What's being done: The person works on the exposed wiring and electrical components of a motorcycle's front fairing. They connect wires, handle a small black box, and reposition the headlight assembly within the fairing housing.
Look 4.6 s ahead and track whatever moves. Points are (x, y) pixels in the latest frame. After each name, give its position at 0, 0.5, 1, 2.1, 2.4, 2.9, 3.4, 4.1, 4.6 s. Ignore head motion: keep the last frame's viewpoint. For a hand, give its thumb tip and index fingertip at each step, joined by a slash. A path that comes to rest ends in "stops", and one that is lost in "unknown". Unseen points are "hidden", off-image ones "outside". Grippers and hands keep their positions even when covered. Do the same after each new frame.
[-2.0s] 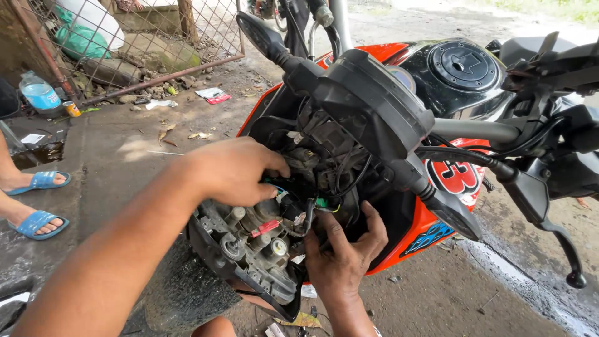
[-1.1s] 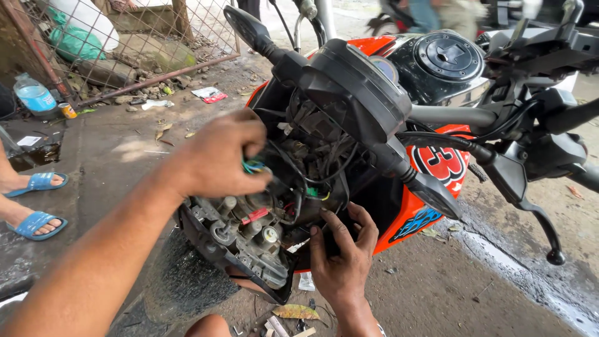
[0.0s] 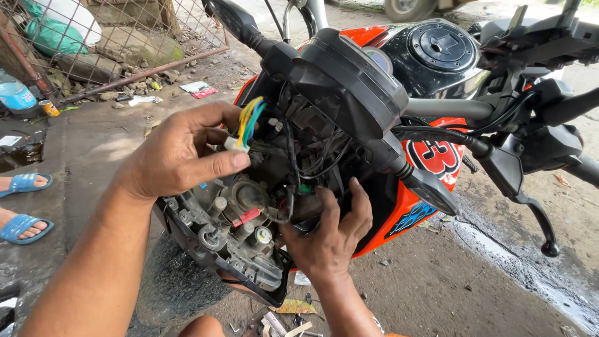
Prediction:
black headlight assembly: (227, 238) (227, 238) (227, 238) (255, 199) (264, 189) (246, 216) (247, 215) (263, 198) (278, 188)
small black box with colored wires: (221, 150) (226, 139) (304, 169) (328, 166) (329, 165) (330, 187) (396, 243) (397, 303) (394, 302)
left hand: (244, 158)/(257, 129) (258, 143)/(237, 128) (204, 233)/(166, 178) (284, 256)/(252, 188) (298, 243)/(267, 176) (273, 275)/(235, 210) (277, 269)/(239, 206) (282, 247)/(252, 186) (296, 232)/(267, 168)
right hand: (286, 208)/(322, 190) (291, 221)/(321, 182) (302, 187)/(317, 145) (338, 181)/(332, 151) (336, 183)/(335, 165) (334, 201)/(349, 187) (411, 264)/(425, 250) (410, 299)/(406, 288) (407, 297)/(399, 286)

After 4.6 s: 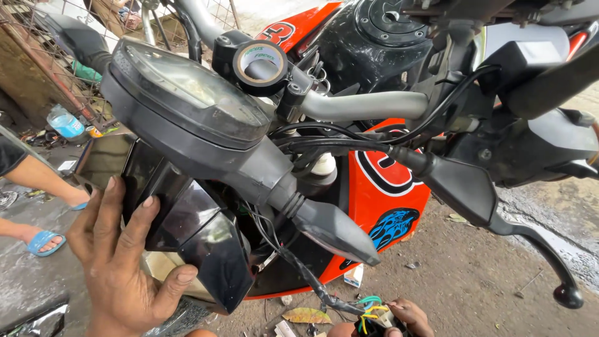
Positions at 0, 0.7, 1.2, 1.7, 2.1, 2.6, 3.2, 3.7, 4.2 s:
black headlight assembly: (176, 220) (170, 220) (168, 213) (134, 254) (122, 266) (27, 291) (27, 291) (72, 305) (120, 240)
small black box with colored wires: (379, 328) (367, 325) (349, 334) outside outside outside (9, 267) (14, 226) (15, 121)
left hand: (190, 273)/(150, 201) (199, 270)/(158, 199) (199, 262)/(165, 190) (156, 320)/(104, 261) (151, 332)/(97, 276) outside/(94, 319) (44, 279)/(16, 234) (27, 235)/(8, 202) (14, 126)/(16, 112)
right hand: (395, 323)/(386, 308) (341, 319)/(366, 298) (332, 324)/(343, 298) (319, 332)/(333, 320) outside/(278, 297) outside/(117, 293) (186, 242)/(178, 227) outside/(192, 265) (181, 281)/(253, 207)

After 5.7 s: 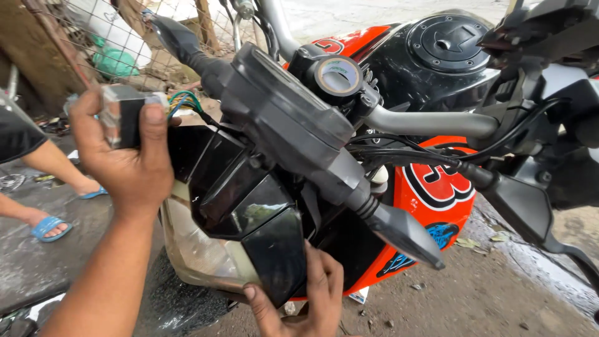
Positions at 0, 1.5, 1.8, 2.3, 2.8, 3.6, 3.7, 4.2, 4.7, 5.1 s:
black headlight assembly: (234, 211) (231, 229) (207, 235) (217, 238) (216, 239) (208, 240) (213, 244) (233, 225) (237, 224) (214, 245)
small black box with colored wires: (129, 116) (106, 128) (90, 142) (97, 150) (94, 146) (92, 150) (95, 148) (124, 131) (127, 126) (98, 157)
left hand: (151, 109)/(115, 91) (112, 116)/(121, 124) (107, 133)/(83, 120) (113, 142)/(90, 134) (112, 143)/(87, 129) (109, 148)/(92, 129) (116, 145)/(96, 127) (133, 119)/(127, 108) (134, 121)/(148, 118) (102, 152)/(115, 148)
right hand: (247, 285)/(308, 241) (328, 251)/(325, 223) (314, 239)/(308, 226) (295, 205)/(295, 209) (298, 246)/(292, 221) (305, 252)/(312, 224) (301, 296)/(346, 241) (281, 299)/(355, 222) (284, 290)/(348, 229) (251, 317)/(280, 286)

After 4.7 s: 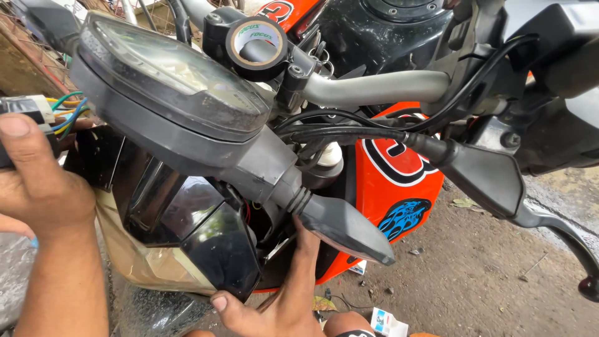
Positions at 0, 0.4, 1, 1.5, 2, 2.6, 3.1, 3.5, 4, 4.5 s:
black headlight assembly: (173, 225) (154, 249) (165, 278) (159, 287) (159, 287) (126, 255) (131, 258) stops
small black box with colored wires: (13, 129) outside outside (7, 270) (67, 180) hidden hidden hidden hidden hidden
left hand: (12, 123)/(47, 116) outside/(19, 156) (22, 262)/outside (46, 289)/outside outside outside/(49, 290) (46, 332)/(59, 291) (49, 333)/(57, 291) (54, 331)/(63, 286) (54, 334)/(62, 288)
right hand: (214, 297)/(296, 216) (192, 324)/(226, 287) outside/(211, 316) (101, 297)/(78, 241) (119, 188)/(59, 146) (178, 187)/(192, 195) (185, 183)/(198, 186) (193, 184)/(199, 188) (200, 183)/(214, 192) (209, 180)/(221, 190)

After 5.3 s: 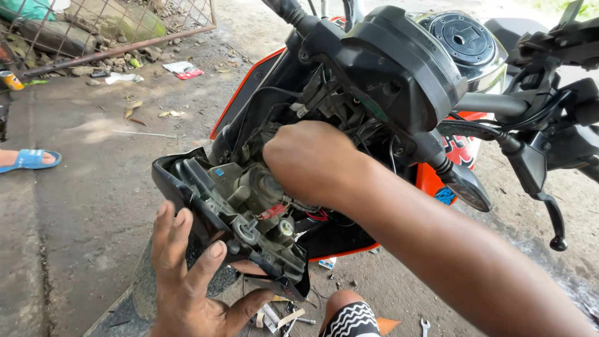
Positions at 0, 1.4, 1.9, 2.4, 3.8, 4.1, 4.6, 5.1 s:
black headlight assembly: (236, 223) (250, 204) (250, 203) (246, 206) (229, 222) stops
left hand: (269, 295)/(220, 245) (308, 268)/(277, 183) (303, 259)/(276, 172) (289, 261)/(259, 191) (256, 283)/(199, 211) (257, 280)/(202, 209) stops
right hand: (293, 165)/(292, 174) (348, 208)/(370, 203) (350, 212)/(363, 212) (321, 269)/(318, 242) (270, 166)/(271, 175) (286, 170)/(282, 172) (289, 169)/(288, 174) (290, 173)/(292, 182)

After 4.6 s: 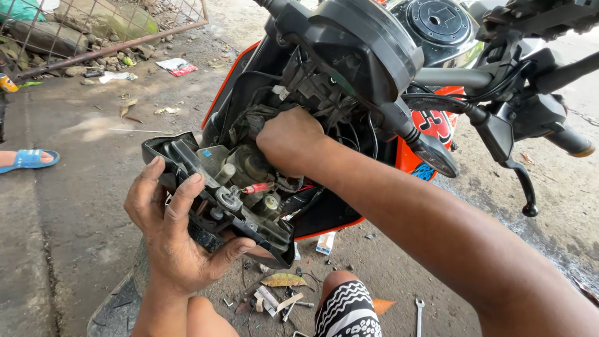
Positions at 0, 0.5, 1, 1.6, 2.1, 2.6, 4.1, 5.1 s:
left hand: (248, 245)/(196, 181) (249, 243)/(199, 181) (251, 244)/(199, 181) (251, 243)/(198, 178) (250, 245)/(199, 180) (252, 244)/(200, 180) (229, 122)/(228, 100) (248, 107)/(236, 89)
right hand: (280, 151)/(279, 156) (281, 155)/(284, 164) (290, 163)/(287, 166) (294, 162)/(292, 163) (290, 154)/(290, 160) (297, 156)/(296, 157) (279, 109)/(280, 77) (265, 255)/(285, 218)

